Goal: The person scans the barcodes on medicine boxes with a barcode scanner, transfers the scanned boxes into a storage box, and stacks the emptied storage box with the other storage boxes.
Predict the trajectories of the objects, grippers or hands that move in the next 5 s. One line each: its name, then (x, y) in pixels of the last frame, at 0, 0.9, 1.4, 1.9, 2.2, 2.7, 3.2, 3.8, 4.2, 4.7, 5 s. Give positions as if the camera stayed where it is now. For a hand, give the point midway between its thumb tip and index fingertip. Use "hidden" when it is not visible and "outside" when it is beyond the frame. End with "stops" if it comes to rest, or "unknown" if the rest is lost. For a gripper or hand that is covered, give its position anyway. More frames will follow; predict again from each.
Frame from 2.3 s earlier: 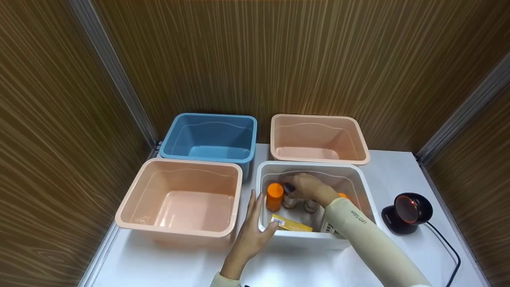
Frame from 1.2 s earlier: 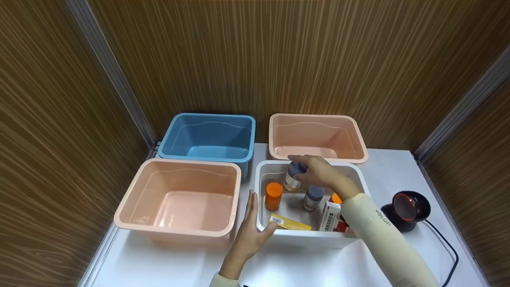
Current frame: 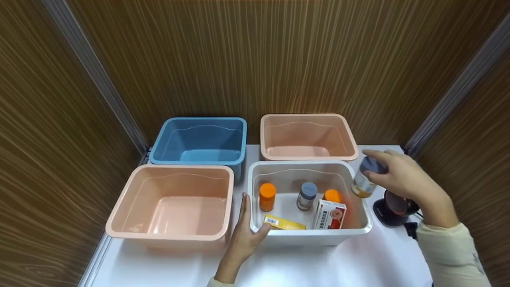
clear medicine bottle with gray cap: (367, 177) (389, 203) (385, 208) (385, 207) (384, 205) (386, 212) (383, 214) (382, 213) (383, 209) (384, 202) (384, 203)
right hand: (367, 161) (391, 191) (385, 193) (387, 192) (387, 194) (384, 199) (386, 203) (384, 205) (384, 197) (388, 190) (387, 195)

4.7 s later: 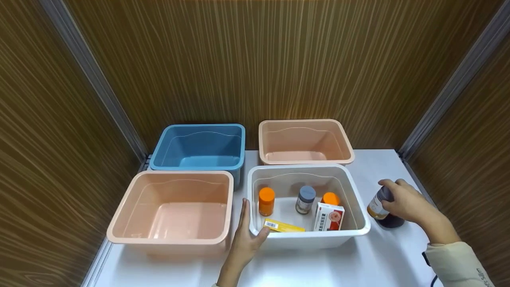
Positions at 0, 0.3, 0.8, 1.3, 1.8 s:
clear medicine bottle with gray cap: (381, 203) (380, 204) (380, 204) (379, 203) (381, 184)
right hand: (384, 192) (383, 196) (384, 196) (383, 196) (384, 174)

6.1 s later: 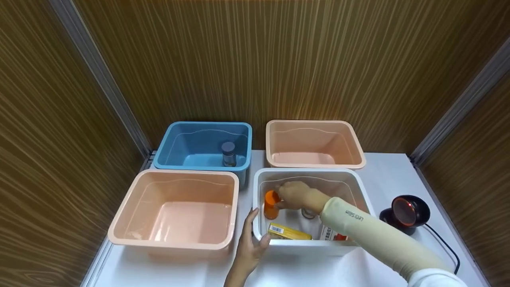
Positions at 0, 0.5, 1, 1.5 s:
orange medicine bottle: (271, 205) (272, 206) (281, 199) (300, 184)
right hand: (281, 200) (275, 197) (287, 193) (304, 178)

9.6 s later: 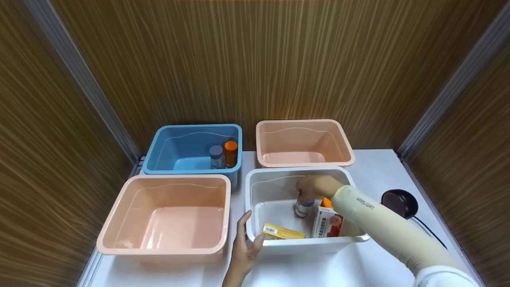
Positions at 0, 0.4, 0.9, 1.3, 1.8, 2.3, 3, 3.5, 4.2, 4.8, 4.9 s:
clear medicine bottle with gray cap: (304, 204) (305, 205) (297, 193) (308, 181) (334, 176) (367, 180) (386, 195) (378, 204) (377, 205) (376, 174) (370, 168)
right hand: (307, 198) (310, 199) (304, 188) (314, 175) (337, 168) (370, 165) (387, 182) (379, 194) (378, 194) (380, 164) (374, 158)

